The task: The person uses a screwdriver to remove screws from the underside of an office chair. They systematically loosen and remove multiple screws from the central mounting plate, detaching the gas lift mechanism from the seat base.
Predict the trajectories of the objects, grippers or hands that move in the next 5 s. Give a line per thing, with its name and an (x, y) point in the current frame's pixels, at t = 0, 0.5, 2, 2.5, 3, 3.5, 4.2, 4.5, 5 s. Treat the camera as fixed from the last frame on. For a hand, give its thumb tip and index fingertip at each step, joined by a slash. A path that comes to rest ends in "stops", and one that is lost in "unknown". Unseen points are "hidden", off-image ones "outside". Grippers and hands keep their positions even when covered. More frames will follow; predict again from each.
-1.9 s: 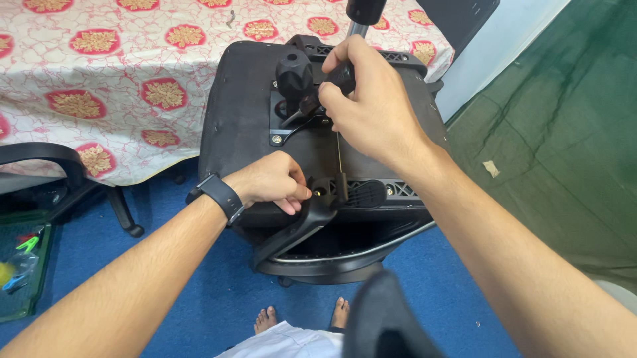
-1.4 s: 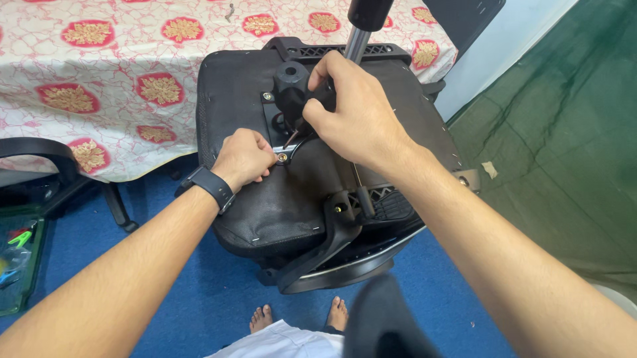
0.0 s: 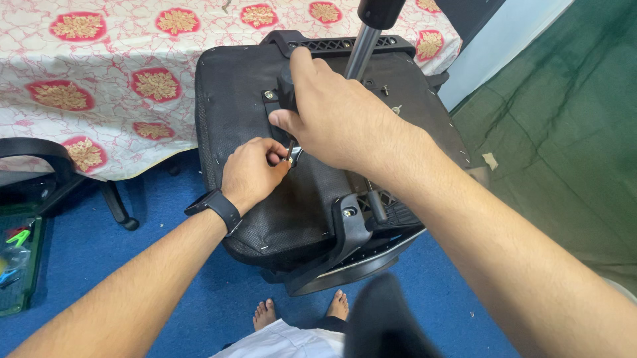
black-handled screwdriver: (293, 143) (285, 160) (290, 153) (290, 134) (288, 144) (291, 148) (288, 146) (287, 136) (287, 152)
silver screw with washer: (287, 162) (286, 167) (290, 181) (283, 186) (285, 188) (286, 188) (284, 188) (282, 190) (273, 192)
left hand: (285, 164)/(284, 156) (281, 174)/(276, 166) (282, 181)/(277, 175) (282, 182)/(277, 176) (282, 184)/(278, 177) stops
right hand: (284, 120)/(309, 85) (273, 131)/(301, 92) (283, 132)/(310, 98) (286, 147)/(275, 125) (283, 138)/(292, 117) (279, 129)/(303, 102) (284, 129)/(312, 104) (280, 155)/(254, 97) (284, 134)/(313, 104)

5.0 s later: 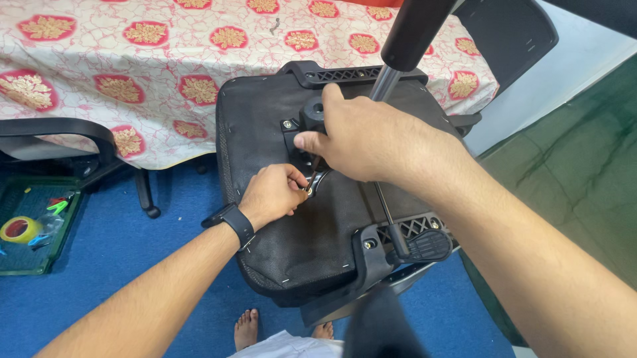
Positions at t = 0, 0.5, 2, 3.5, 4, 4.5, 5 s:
black-handled screwdriver: (317, 160) (319, 162) (315, 174) (319, 169) (324, 165) (325, 158) (324, 167)
right hand: (318, 143)/(347, 119) (325, 142)/(347, 128) (315, 154)/(344, 123) (317, 148)/(346, 124) (329, 159)/(327, 133) (332, 170)/(298, 131) (319, 144)/(345, 128)

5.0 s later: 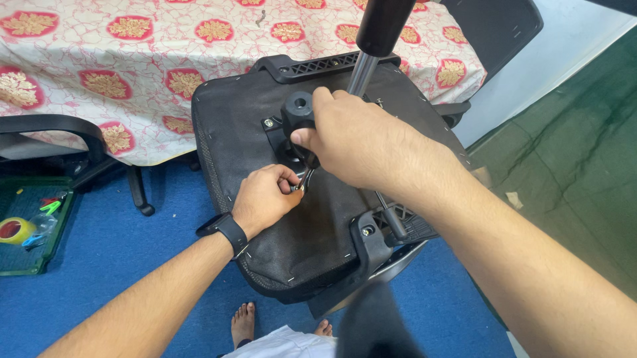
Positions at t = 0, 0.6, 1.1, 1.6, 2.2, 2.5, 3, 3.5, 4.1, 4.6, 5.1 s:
black-handled screwdriver: (312, 161) (311, 149) (307, 165) (308, 163) (311, 155) (308, 164) (310, 159) (312, 147) (304, 168) (308, 150) (312, 152)
right hand: (306, 138)/(332, 122) (316, 158)/(288, 104) (304, 147)/(311, 99) (304, 144)/(336, 112) (309, 146)/(322, 125) (302, 148)/(328, 104) (304, 148)/(332, 124) (311, 167)/(294, 145) (297, 151)/(319, 110) (315, 160)/(296, 112) (306, 156)/(312, 137)

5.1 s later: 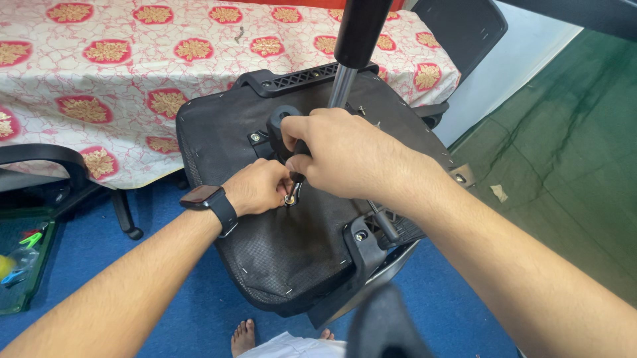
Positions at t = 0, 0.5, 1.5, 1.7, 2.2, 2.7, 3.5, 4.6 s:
black-handled screwdriver: (300, 164) (299, 165) (296, 158) (298, 169) (297, 158) (295, 162) (295, 164) (373, 125)
left hand: (282, 197)/(286, 192) (284, 203)/(284, 194) (287, 201)/(281, 197) (287, 200)/(283, 197) (289, 201)/(289, 193) (289, 201)/(289, 194) (285, 198)/(284, 194) (307, 192)/(305, 187)
right hand: (294, 169)/(299, 150) (293, 153)/(312, 139) (301, 168)/(292, 156) (300, 166)/(294, 118) (289, 172)/(277, 129) (294, 168)/(285, 121) (292, 174)/(296, 152) (380, 131)/(381, 109)

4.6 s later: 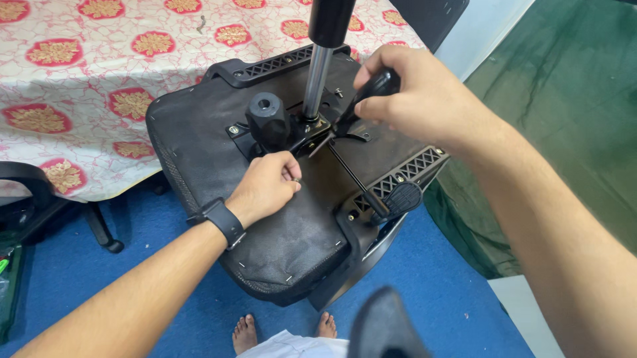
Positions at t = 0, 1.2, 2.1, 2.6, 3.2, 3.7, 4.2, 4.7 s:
black-handled screwdriver: (356, 107) (324, 102) (264, 108) (242, 124) (246, 131) stops
black office chair with gas lift: (297, 164) (285, 167) (261, 166) (260, 170) stops
silver screw with washer: (234, 129) (234, 129) (234, 129) (234, 129) (249, 175) stops
left hand: (296, 184)/(293, 179) (249, 165)/(227, 120) (249, 175)/(240, 126) (239, 172)/(247, 152) (253, 188)/(259, 165) stops
right hand: (364, 112)/(363, 91) (325, 100)/(334, 76) (254, 112)/(268, 85) (234, 123)/(245, 99) (241, 132)/(248, 105) (242, 135)/(249, 107) (242, 136)/(249, 109) (240, 131)/(254, 107)

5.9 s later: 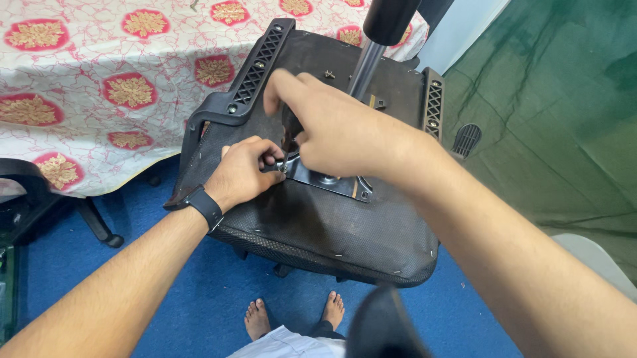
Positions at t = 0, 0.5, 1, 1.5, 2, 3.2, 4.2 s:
black-handled screwdriver: (291, 129) (295, 138) (294, 138) (303, 128) (297, 144) (304, 140) (303, 151)
black office chair with gas lift: (315, 163) (315, 163) (319, 155) (328, 155) (332, 162) (332, 170) (327, 172)
silver screw with washer: (282, 167) (278, 165) (290, 160) (302, 161) (304, 166) (298, 171) (297, 171)
right hand: (293, 138)/(268, 105) (296, 120)/(313, 70) (291, 118)/(306, 94) (304, 141)/(264, 87) (296, 127)/(312, 105) (307, 131)/(305, 111) (304, 138)/(308, 90)

